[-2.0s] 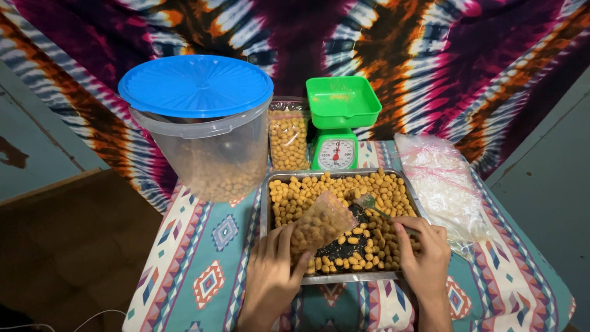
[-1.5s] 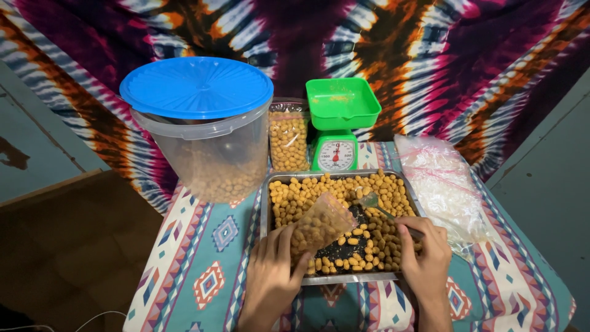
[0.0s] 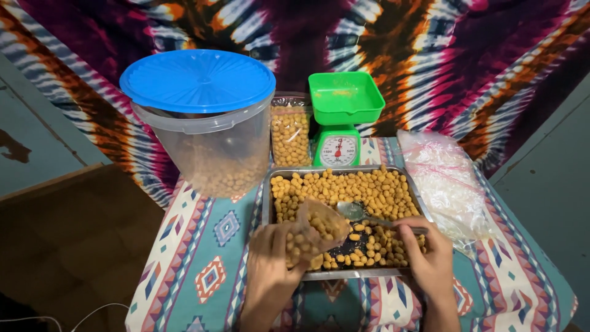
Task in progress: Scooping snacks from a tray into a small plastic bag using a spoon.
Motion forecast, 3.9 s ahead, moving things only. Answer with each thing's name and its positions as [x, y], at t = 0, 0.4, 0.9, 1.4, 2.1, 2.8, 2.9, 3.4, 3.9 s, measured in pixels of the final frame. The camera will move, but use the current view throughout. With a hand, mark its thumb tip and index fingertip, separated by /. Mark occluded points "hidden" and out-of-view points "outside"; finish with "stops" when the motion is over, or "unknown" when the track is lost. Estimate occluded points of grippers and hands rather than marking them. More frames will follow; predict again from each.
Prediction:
small clear zip bag of snacks: [313, 232] [318, 241] [323, 241] [338, 259] [333, 264] [335, 252] [336, 251] stops
metal spoon: [376, 219] [396, 229] [379, 236] [388, 235] stops
left hand: [312, 259]/[291, 228] [316, 261]/[293, 220] [337, 256]/[319, 217] [304, 245]/[322, 230] [335, 230]/[332, 212] [329, 243]/[322, 213] [327, 250]/[324, 221] [317, 233]/[314, 223] [324, 240]/[326, 225]
right hand: [402, 228]/[395, 225] [420, 226]/[421, 221] [407, 225]/[409, 216] [374, 245]/[360, 237] [356, 244]/[353, 248] [361, 229]/[357, 222] [360, 228]/[358, 226] [379, 230]/[376, 230] [450, 242]/[445, 241]

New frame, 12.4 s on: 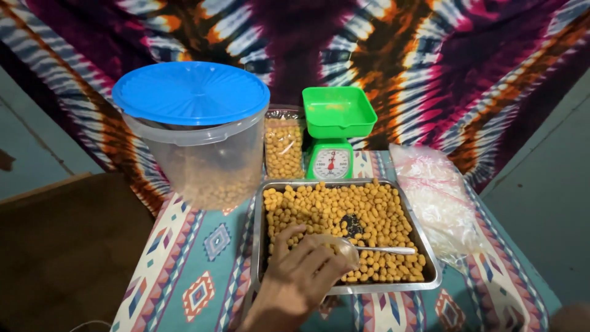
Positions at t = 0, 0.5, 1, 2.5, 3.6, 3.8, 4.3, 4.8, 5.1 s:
left hand: [337, 267]/[353, 258] [337, 260]/[349, 256] [345, 264]/[353, 261] [315, 252]/[317, 239] [300, 249]/[298, 239] [305, 249]/[302, 242] [302, 248]/[302, 244] [310, 255]/[310, 241] [317, 260]/[320, 252]
right hand: [553, 260]/[558, 262] [352, 250]/[347, 267] [359, 260]/[356, 262] [345, 265]/[355, 245] [352, 262]/[357, 253] [332, 275]/[335, 247] [331, 283]/[328, 267] [341, 263]/[343, 260] [349, 253]/[347, 251]

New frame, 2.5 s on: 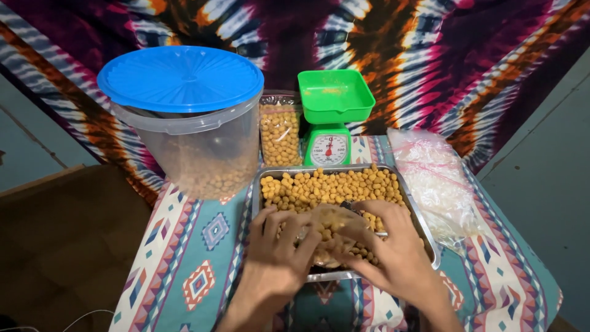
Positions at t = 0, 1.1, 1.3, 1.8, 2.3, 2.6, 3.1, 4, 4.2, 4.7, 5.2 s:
small clear zip bag of snacks: [330, 236] [325, 236] [329, 235] [321, 238] [322, 234] [324, 238] [324, 245] [331, 237] [329, 234] [316, 219] [308, 208]
left hand: [314, 238]/[316, 225] [299, 235]/[298, 226] [305, 236]/[302, 229] [301, 234]/[301, 230] [310, 242]/[309, 227] [317, 246]/[320, 238] [320, 243]/[316, 242] [315, 232]/[311, 237] [311, 222]/[307, 227] [331, 240]/[292, 193] [306, 249]/[275, 188]
right hand: [345, 250]/[355, 230] [351, 247]/[357, 238] [332, 260]/[335, 233] [331, 268]/[328, 253] [341, 248]/[343, 246] [349, 238]/[346, 236] [335, 259]/[337, 240] [366, 228]/[372, 227] [365, 210]/[371, 215] [335, 223]/[347, 218] [334, 220]/[340, 214]

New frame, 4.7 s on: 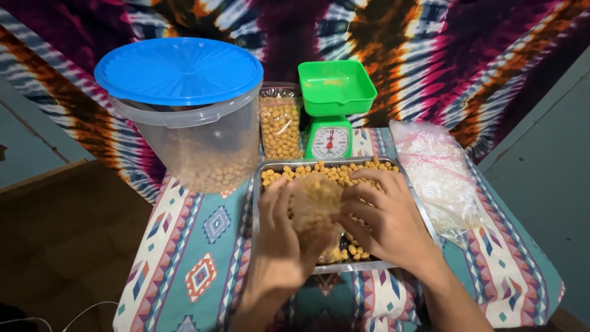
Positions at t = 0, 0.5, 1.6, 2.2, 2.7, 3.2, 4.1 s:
small clear zip bag of snacks: [315, 212] [307, 202] [310, 207] [317, 203] [316, 205] [323, 208] [323, 208]
metal spoon: [379, 228] [379, 228] [375, 227] [386, 221] [361, 235] [393, 198] [373, 204]
left hand: [330, 233]/[291, 186] [305, 242]/[275, 181] [310, 241]/[282, 208] [309, 239]/[284, 203] [304, 235]/[287, 205] [305, 239]/[288, 203] [301, 242]/[292, 208]
right hand: [334, 216]/[347, 211] [333, 213]/[339, 208] [401, 232]/[399, 215] [415, 225]/[421, 228] [387, 235]/[382, 235] [437, 209]/[428, 208] [395, 219]/[385, 213]

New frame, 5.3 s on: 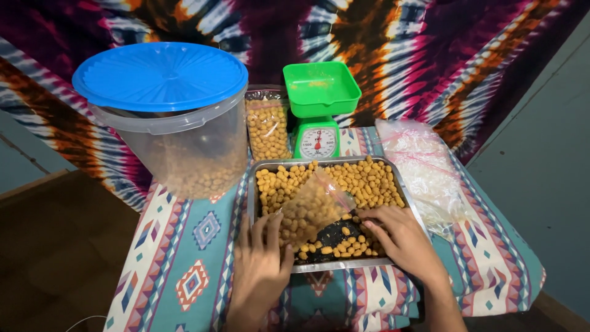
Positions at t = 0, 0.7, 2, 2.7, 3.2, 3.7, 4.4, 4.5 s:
metal spoon: [355, 212] [377, 195] [366, 207] [380, 191] [373, 205] [364, 212] [374, 197] [378, 195]
right hand: [367, 225]/[360, 218] [395, 208]/[387, 203] [382, 212]/[375, 208] [405, 207]/[395, 202] [390, 209]/[385, 211] [377, 217]/[372, 213] [393, 207]/[388, 203] [398, 206]/[391, 202]

